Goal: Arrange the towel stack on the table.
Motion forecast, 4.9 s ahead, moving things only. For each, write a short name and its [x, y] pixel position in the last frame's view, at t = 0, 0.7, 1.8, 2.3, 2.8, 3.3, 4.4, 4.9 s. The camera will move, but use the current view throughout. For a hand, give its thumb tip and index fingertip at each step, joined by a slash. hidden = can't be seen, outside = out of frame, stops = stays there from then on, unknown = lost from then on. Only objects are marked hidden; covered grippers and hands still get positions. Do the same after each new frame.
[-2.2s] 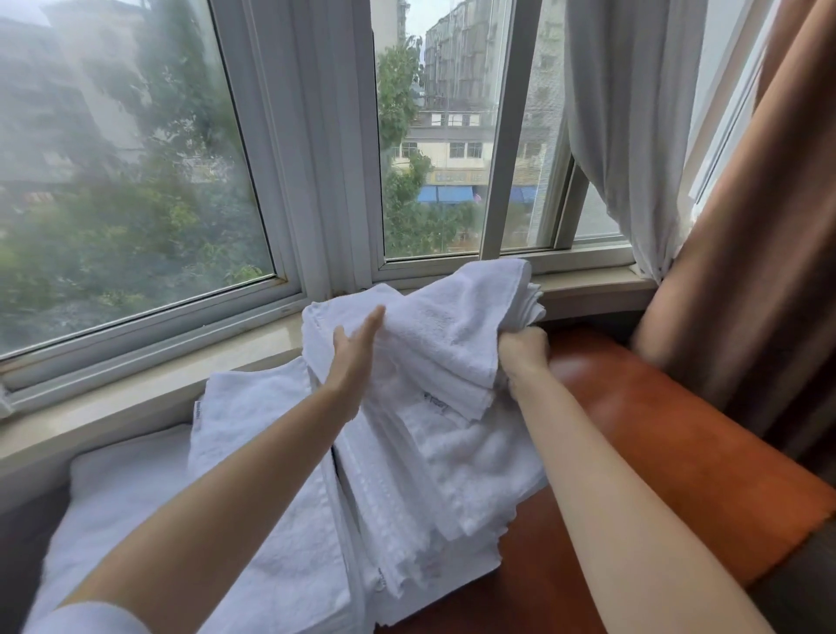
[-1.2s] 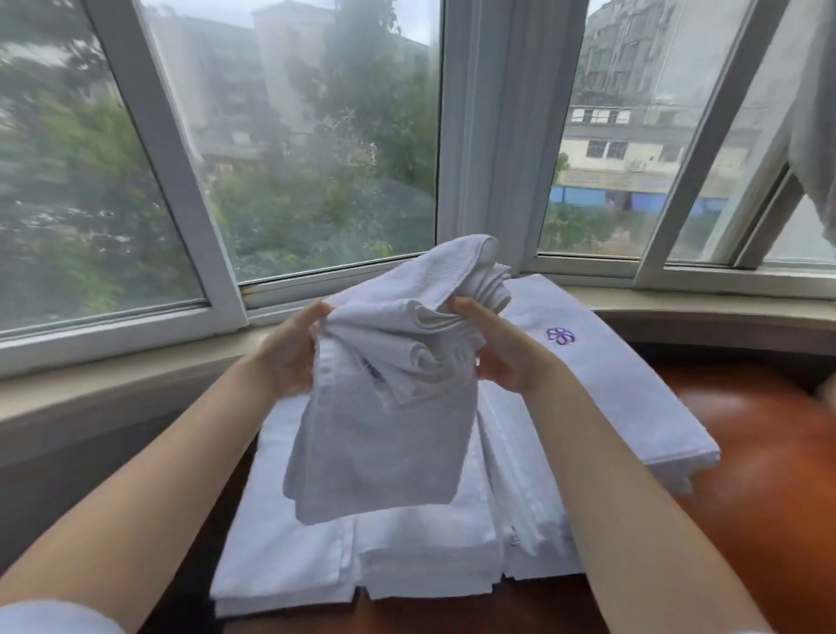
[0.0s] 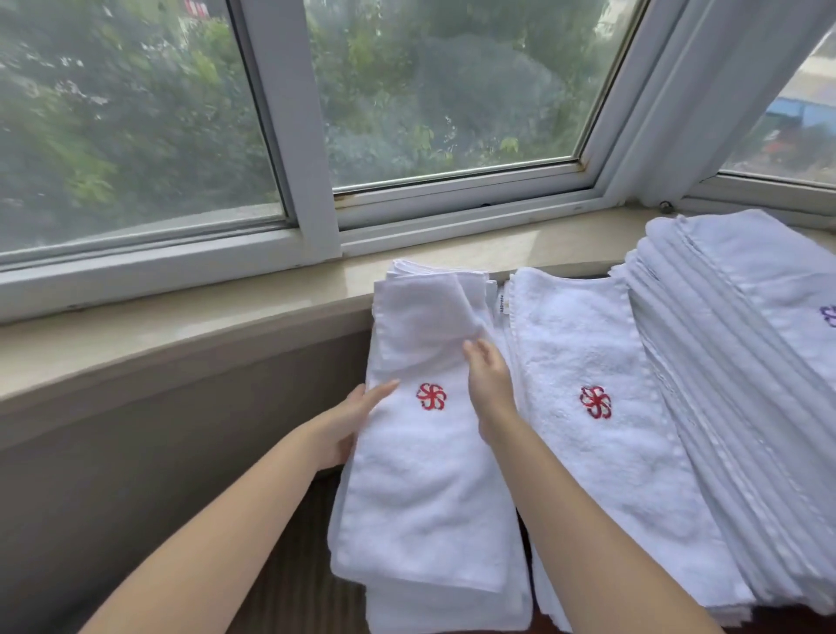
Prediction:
white towel bundle with red flower: [428, 418] [444, 460] [441, 458] [441, 448] [439, 448] [451, 443] stops
white towel bundle with purple flower: [784, 301] [784, 301] [784, 301] [784, 301] [784, 301] [784, 301] [746, 322] [722, 387]
left hand: [402, 384]/[391, 392] [407, 508]/[421, 498] [412, 557]/[395, 544] [387, 354]/[390, 322] [392, 357]/[393, 323] [449, 366]/[458, 360] outside outside
right hand: [465, 345]/[470, 341] [470, 457]/[476, 421] [470, 486]/[454, 466] [442, 358]/[441, 322] [430, 359]/[436, 324] [535, 372]/[531, 345] outside outside

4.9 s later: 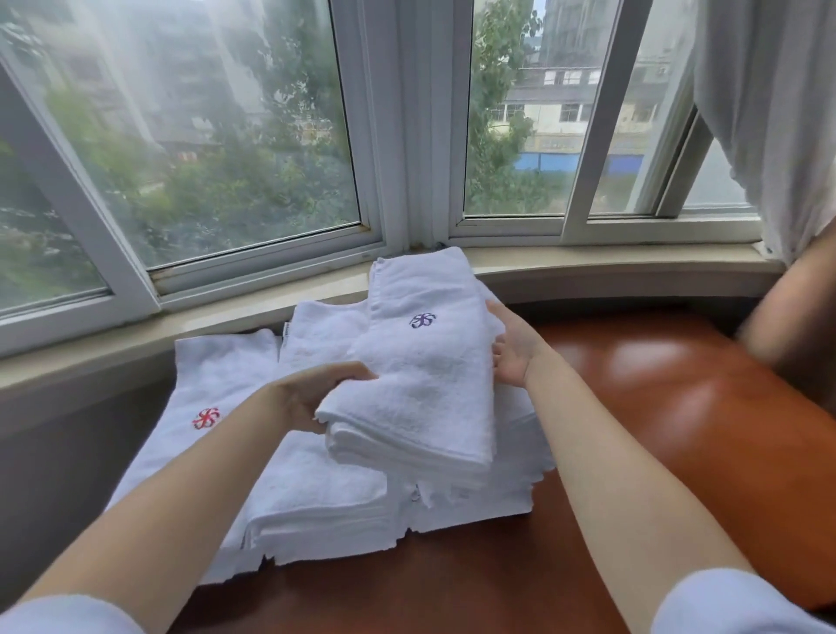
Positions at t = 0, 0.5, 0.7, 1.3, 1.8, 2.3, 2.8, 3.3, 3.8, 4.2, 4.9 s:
white towel bundle with purple flower: [418, 359] [307, 360] [225, 344] [202, 411] [188, 428] stops
white towel bundle with worn red flower: hidden [477, 333] [477, 333] [477, 333] [477, 333] [477, 333] [477, 333] [460, 345] [435, 344] [442, 351] [443, 345]
left hand: [393, 384]/[379, 396] [229, 395]/[265, 396] [112, 390]/[171, 384] [128, 455]/[156, 464] [159, 464]/[167, 423] [195, 461]/[213, 432] [364, 394]/[372, 397] [464, 383]/[432, 396] [415, 387]/[409, 397] [414, 401]/[417, 408] [430, 374]/[420, 386]
right hand: [478, 300]/[478, 332] [344, 279]/[338, 284] [256, 272]/[245, 275] [211, 388]/[254, 369] [251, 416]/[251, 415] [273, 433]/[278, 431] [412, 339]/[412, 330] [503, 372]/[506, 400] [466, 383]/[482, 407] [474, 388]/[490, 419] [473, 375]/[490, 368]

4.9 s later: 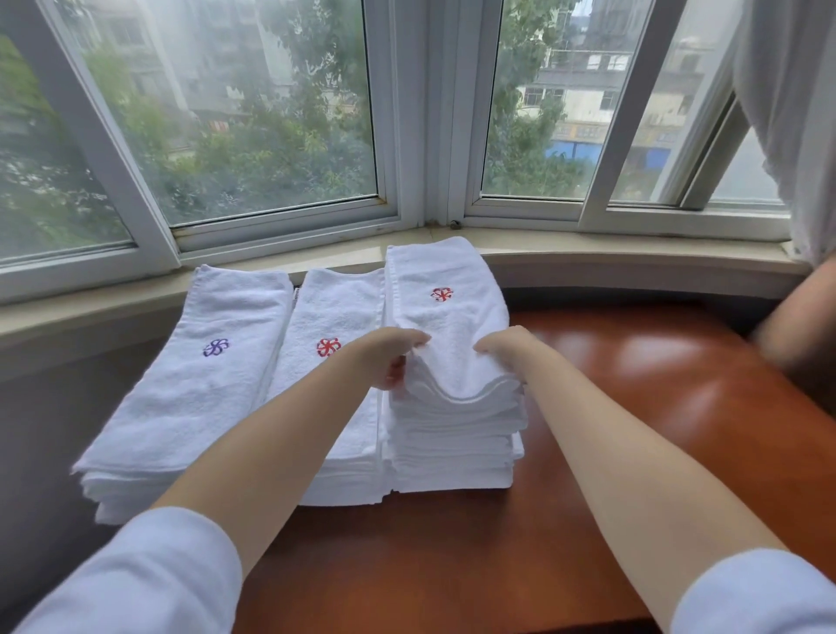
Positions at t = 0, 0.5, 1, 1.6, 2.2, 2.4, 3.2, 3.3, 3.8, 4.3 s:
white towel bundle with worn red flower: [447, 318] [437, 300] [411, 328] [319, 269] [329, 340] [333, 355] stops
left hand: [430, 341]/[419, 352] [404, 308]/[412, 335] [345, 331]/[341, 340] [265, 285]/[265, 297] [280, 379]/[277, 388] [288, 408]/[267, 404] [288, 391]/[270, 370] [285, 383]/[272, 361] [319, 387]/[315, 358] [327, 388]/[327, 373]
right hand: [472, 346]/[490, 342] [464, 287]/[436, 298] [459, 273]/[438, 292] [349, 201]/[358, 199] [347, 328]/[378, 301] [345, 360]/[378, 330] [329, 407]/[349, 375] [333, 393]/[347, 366] [364, 384]/[391, 345] [386, 365]/[402, 341]

